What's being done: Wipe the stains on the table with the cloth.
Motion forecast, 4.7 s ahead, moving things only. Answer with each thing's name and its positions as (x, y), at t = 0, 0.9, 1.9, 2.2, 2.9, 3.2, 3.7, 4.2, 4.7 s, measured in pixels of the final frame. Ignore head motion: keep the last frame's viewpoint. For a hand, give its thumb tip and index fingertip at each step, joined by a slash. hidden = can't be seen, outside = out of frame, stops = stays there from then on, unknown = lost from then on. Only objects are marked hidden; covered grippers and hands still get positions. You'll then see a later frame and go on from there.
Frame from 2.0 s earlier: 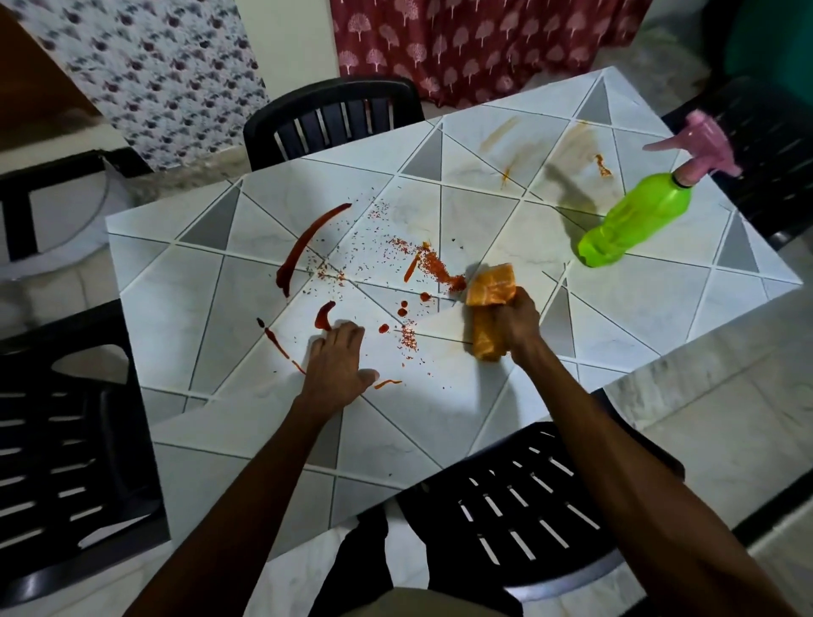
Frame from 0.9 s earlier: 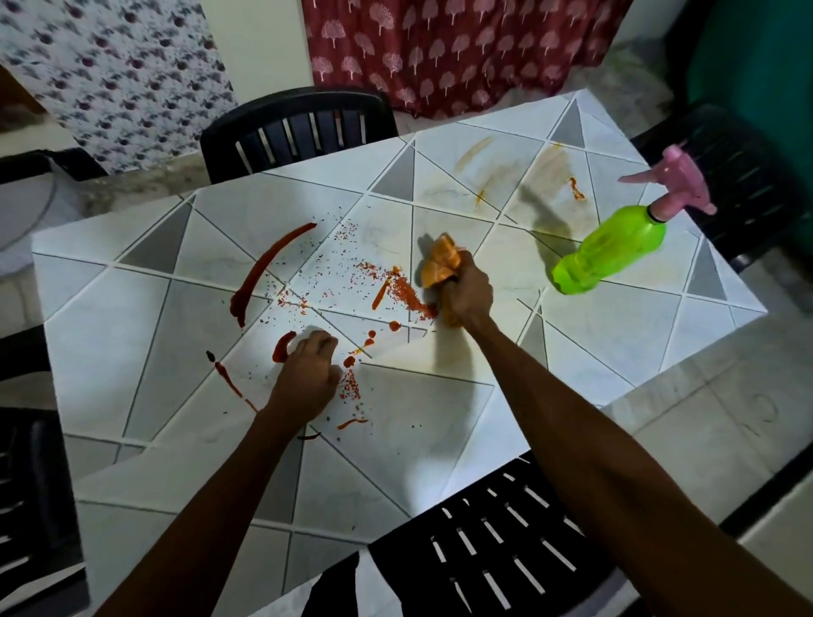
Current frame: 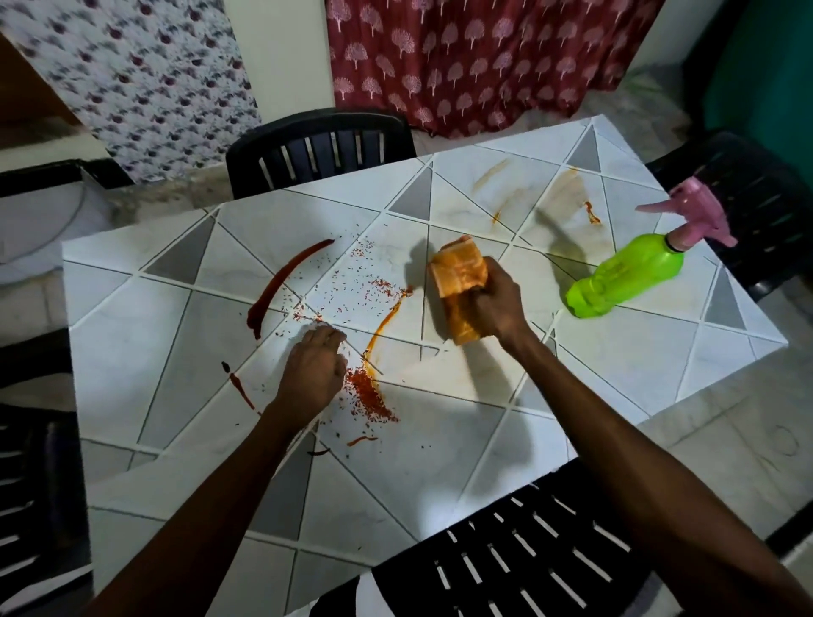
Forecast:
orange cloth: (459, 282) (364, 371) (329, 264) (331, 330) (304, 255) (283, 329) (268, 278) (165, 353) (245, 402)
pile of red crumbs: (368, 394) (375, 410) (368, 396) stops
left hand: (337, 355)/(340, 335) (316, 347)/(312, 321) (299, 319)/(297, 304) (290, 326)/(295, 319) (226, 346)/(205, 330) (214, 358)/(206, 343) (181, 368)/(183, 361) (176, 425)/(147, 377) (194, 429)/(146, 369)
right hand: (474, 295)/(463, 278) (380, 377)/(354, 345) (340, 271)/(325, 244) (344, 340)/(317, 318) (304, 270)/(297, 249) (295, 346)/(276, 323) (279, 279)/(274, 259) (153, 370)/(150, 343) (279, 394)/(236, 384)

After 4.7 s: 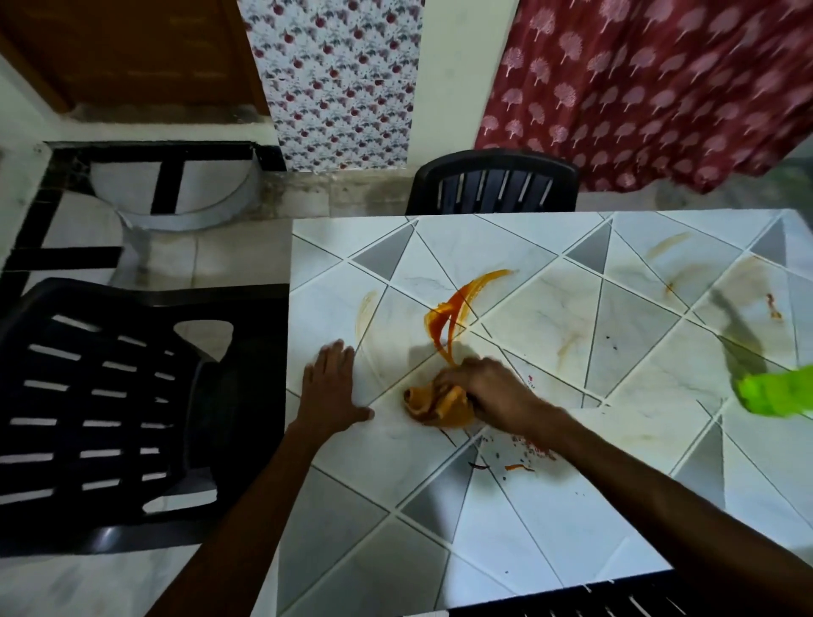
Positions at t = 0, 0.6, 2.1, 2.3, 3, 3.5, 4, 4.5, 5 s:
orange cloth: (440, 403) (426, 329) (537, 397) (492, 418) (575, 454) (703, 432) (637, 365) (574, 473) (620, 475)
pile of red crumbs: (533, 449) (533, 449) (533, 449) (489, 449) (465, 475) stops
left hand: (376, 412)/(347, 346) (373, 414)/(348, 353) (409, 463)/(377, 401) (410, 464)/(378, 402) (422, 443)/(415, 402) (539, 422)/(538, 396) (515, 418)/(535, 388) (515, 415)/(530, 393) (496, 433)/(508, 411)
right hand: (469, 406)/(436, 386) (432, 325)/(429, 320) (534, 394)/(531, 371) (495, 414)/(485, 386) (571, 459)/(572, 433) (709, 438)/(697, 425) (647, 383)/(643, 358) (592, 480)/(570, 444) (621, 485)/(626, 457)

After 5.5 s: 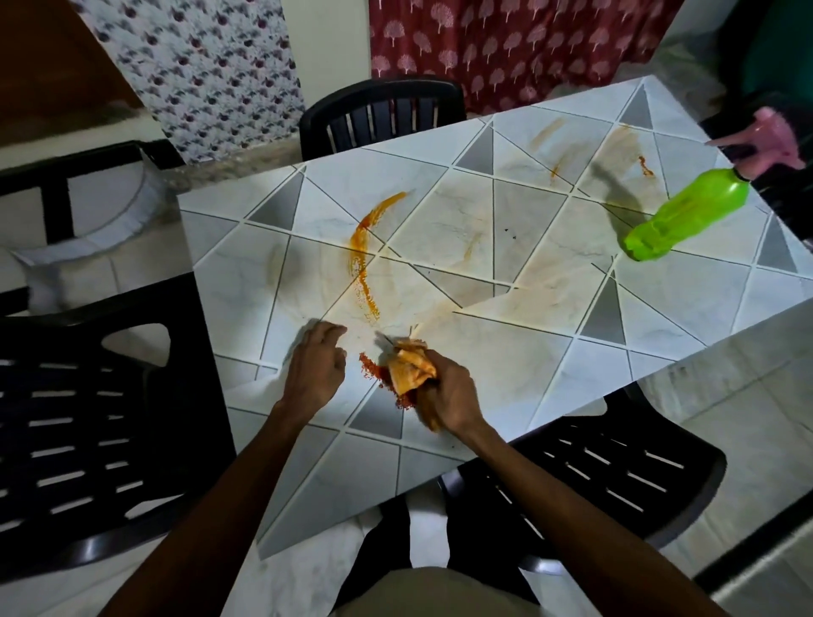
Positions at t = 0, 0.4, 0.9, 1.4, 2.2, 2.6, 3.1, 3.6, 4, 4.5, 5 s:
orange cloth: (412, 374) (478, 268) (381, 314) (427, 327) (370, 314) (279, 310) (369, 393) (436, 325) (442, 358) (352, 406) (417, 387)
pile of red crumbs: (381, 379) (394, 383) (394, 383) (394, 383) (394, 383) (394, 383) (394, 383) (394, 383) (394, 383) (361, 435) (350, 439)
left hand: (339, 354)/(341, 332) (322, 358)/(312, 334) (309, 355)/(312, 332) (319, 361)/(314, 336) (308, 399)/(299, 378) (306, 425)/(293, 388) (308, 419)/(293, 390) (327, 409)/(311, 378) (331, 412)/(312, 379) (321, 426)/(308, 395) (311, 435)/(305, 406)
right hand: (412, 369)/(410, 353) (494, 277)/(479, 255) (387, 316)/(380, 297) (432, 326)/(429, 313) (389, 319)/(379, 309) (294, 320)/(275, 305) (383, 402)/(356, 395) (455, 339)/(436, 313) (441, 368)/(438, 345) (349, 420)/(355, 396) (436, 392)/(418, 362)

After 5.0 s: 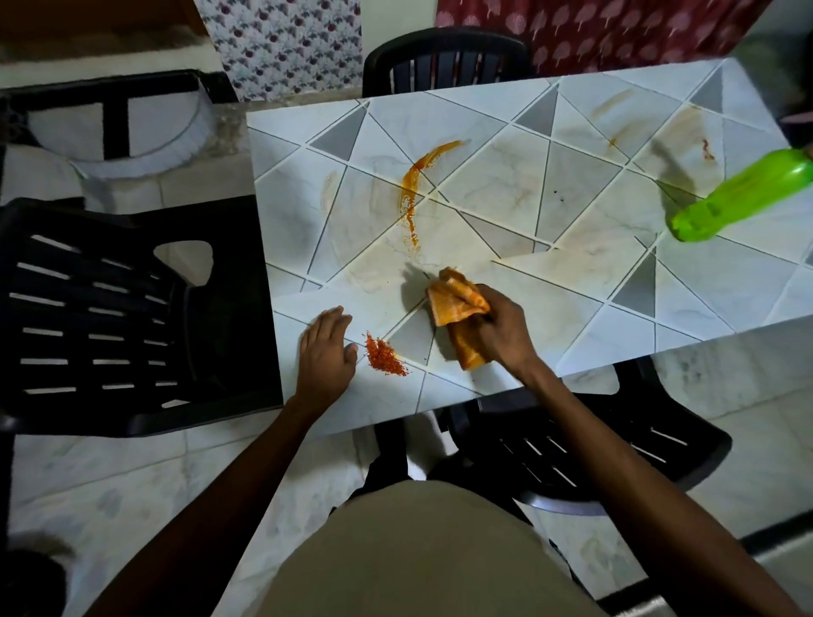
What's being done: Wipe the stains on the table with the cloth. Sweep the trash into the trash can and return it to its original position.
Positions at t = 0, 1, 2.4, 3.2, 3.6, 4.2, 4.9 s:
orange cloth: (459, 313) (396, 353) (401, 291) (138, 567) outside outside outside
left hand: (350, 347)/(347, 322) (340, 411)/(325, 388) (322, 362)/(321, 348) outside outside outside outside
right hand: (477, 318)/(462, 292) (399, 355)/(405, 330) (419, 300)/(403, 274) (127, 566)/(123, 555) outside outside outside

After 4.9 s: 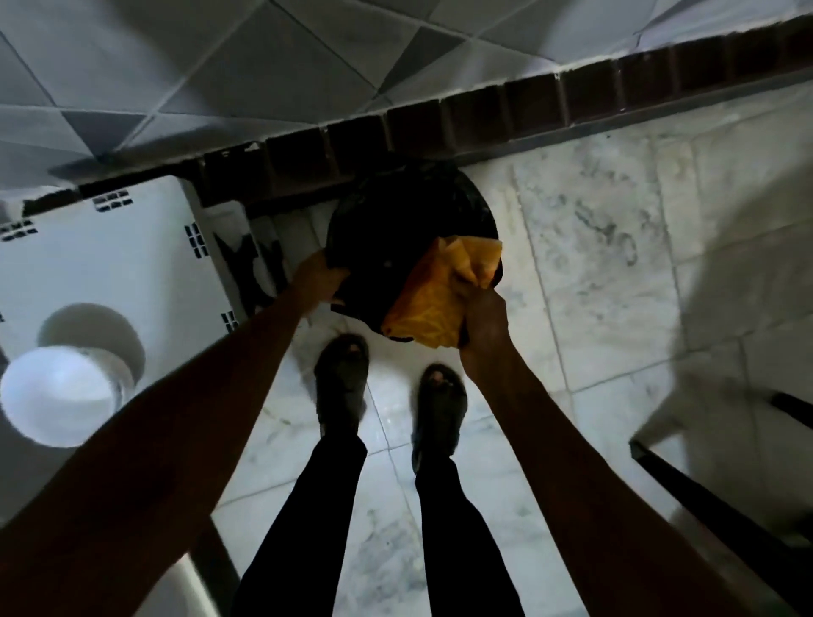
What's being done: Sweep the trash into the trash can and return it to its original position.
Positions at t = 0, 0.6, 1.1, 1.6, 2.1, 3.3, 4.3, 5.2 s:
trash can with black liner: (409, 244) outside hidden outside outside outside outside outside

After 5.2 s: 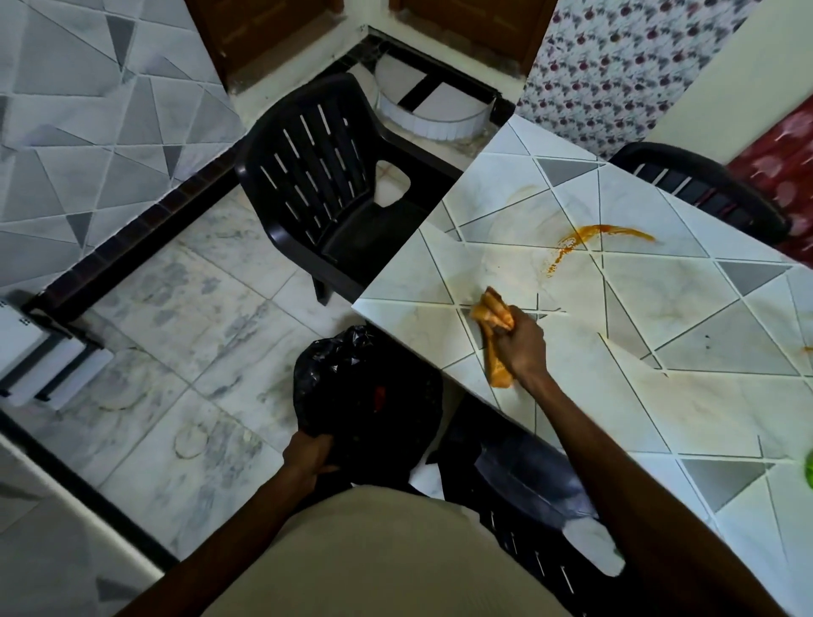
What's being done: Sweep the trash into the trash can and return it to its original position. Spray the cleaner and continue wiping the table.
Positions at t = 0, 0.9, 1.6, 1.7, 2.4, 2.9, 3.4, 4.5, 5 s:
orange cloth: (494, 333) (318, 354) (96, 241) (80, 224) (79, 237) (105, 265) (70, 240) (128, 217) (363, 308)
trash can with black liner: (368, 405) (295, 388) (88, 289) (75, 281) (78, 265) (102, 296) (104, 297) (104, 297) hidden
left hand: (339, 429)/(327, 428) (258, 415)/(251, 415) (39, 314)/(42, 320) (27, 301)/(29, 309) (59, 286)/(63, 294) (86, 312)/(87, 320) (50, 287)/(55, 298) (108, 188)/(127, 191) (353, 274)/(363, 273)
right hand: (489, 325)/(492, 317) (311, 341)/(311, 338) (63, 220)/(114, 234) (43, 202)/(98, 222) (75, 230)/(83, 232) (100, 256)/(111, 264) (64, 230)/(78, 239) (146, 221)/(166, 222) (392, 335)/(401, 329)

